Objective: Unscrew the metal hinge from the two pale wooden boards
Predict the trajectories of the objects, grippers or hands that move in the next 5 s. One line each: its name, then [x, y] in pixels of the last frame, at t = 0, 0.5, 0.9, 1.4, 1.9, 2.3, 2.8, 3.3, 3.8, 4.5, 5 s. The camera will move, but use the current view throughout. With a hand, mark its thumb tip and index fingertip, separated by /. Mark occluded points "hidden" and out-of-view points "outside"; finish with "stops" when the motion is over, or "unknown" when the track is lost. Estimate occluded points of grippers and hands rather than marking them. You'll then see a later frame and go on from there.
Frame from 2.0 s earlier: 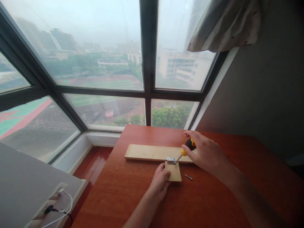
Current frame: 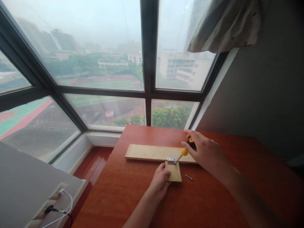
yellow and black screwdriver: [186, 151] [186, 151] [186, 150] [186, 150] [186, 149] [199, 155] hidden hidden hidden [217, 195] [217, 195]
small pale wooden board: [174, 172] [174, 172] [174, 172] [174, 172] [174, 172] [174, 172] [174, 173] [174, 173] [174, 173] [172, 175] [166, 177]
silver metal screw: [176, 163] [176, 163] [176, 163] [176, 162] [176, 163] [175, 163] hidden hidden hidden [189, 173] [191, 177]
left hand: [172, 175]/[171, 165] [172, 174]/[171, 164] [172, 174]/[171, 165] [172, 174]/[170, 164] [172, 174]/[171, 164] [172, 175]/[170, 165] [172, 175]/[171, 165] [173, 175]/[171, 165] [173, 175]/[171, 165] [170, 178]/[170, 167] [165, 176]/[163, 164]
right hand: [186, 143]/[184, 132] [187, 143]/[186, 134] [187, 142]/[187, 132] [188, 143]/[185, 133] [189, 144]/[184, 132] [200, 139]/[195, 132] [175, 159]/[179, 163] [176, 163]/[176, 164] [176, 161]/[178, 164] [193, 171]/[192, 173] [196, 170]/[193, 170]

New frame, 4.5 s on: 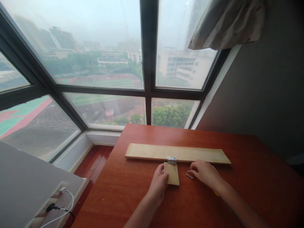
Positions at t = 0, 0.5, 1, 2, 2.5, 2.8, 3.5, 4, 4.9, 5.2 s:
yellow and black screwdriver: [217, 193] [217, 193] [202, 169] [192, 149] [183, 146] [183, 145] [175, 143] stops
small pale wooden board: [172, 174] [167, 175] [167, 176] [165, 175] stops
left hand: [170, 176]/[170, 166] [165, 175]/[163, 162] [162, 174]/[163, 163] [158, 170]/[160, 161] [162, 159]/[161, 147] stops
right hand: [193, 169]/[192, 172] [197, 168]/[193, 168] [206, 152]/[203, 146] [198, 137]/[198, 138] [189, 134]/[189, 135] [188, 134]/[187, 135] [171, 131]/[176, 131] [173, 136]/[174, 134] [174, 136]/[175, 135] [174, 139]/[172, 133]

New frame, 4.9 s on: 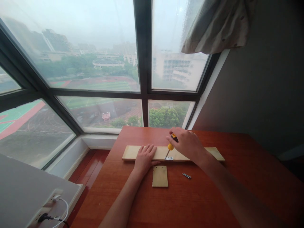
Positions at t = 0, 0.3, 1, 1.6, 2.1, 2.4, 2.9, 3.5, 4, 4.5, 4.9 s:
right hand: [170, 137]/[171, 135] [170, 140]/[168, 134] [171, 139]/[168, 132] [168, 138]/[167, 134] [165, 135]/[166, 134] [168, 138]/[167, 132] [167, 137]/[168, 132] [169, 137]/[166, 132] [171, 139]/[165, 130] stops

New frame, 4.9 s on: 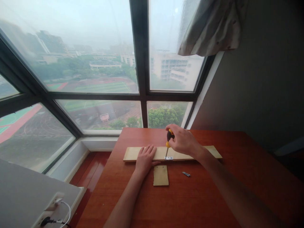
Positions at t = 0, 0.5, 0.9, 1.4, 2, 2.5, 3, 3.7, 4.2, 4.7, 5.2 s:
yellow and black screwdriver: [168, 143] [169, 143] [168, 143] [168, 143] [170, 143] [169, 142] [169, 142] [169, 142] [177, 141] stops
right hand: [171, 138]/[166, 130] [169, 137]/[167, 131] [171, 138]/[167, 131] [169, 136]/[167, 130] [167, 134]/[168, 129] [170, 136]/[166, 125] [170, 136]/[164, 126] [172, 136]/[165, 125] [180, 133]/[175, 126] [182, 135]/[177, 127] [178, 137]/[176, 130]

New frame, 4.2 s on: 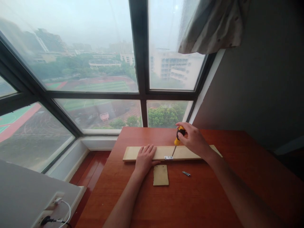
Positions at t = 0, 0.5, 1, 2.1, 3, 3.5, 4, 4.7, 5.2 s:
right hand: [180, 133]/[175, 126] [182, 134]/[177, 126] [178, 136]/[176, 129] [177, 138]/[173, 130] [176, 137]/[173, 129] [176, 137]/[173, 130] [176, 138]/[174, 131] [176, 137]/[174, 130] [178, 140]/[172, 130]

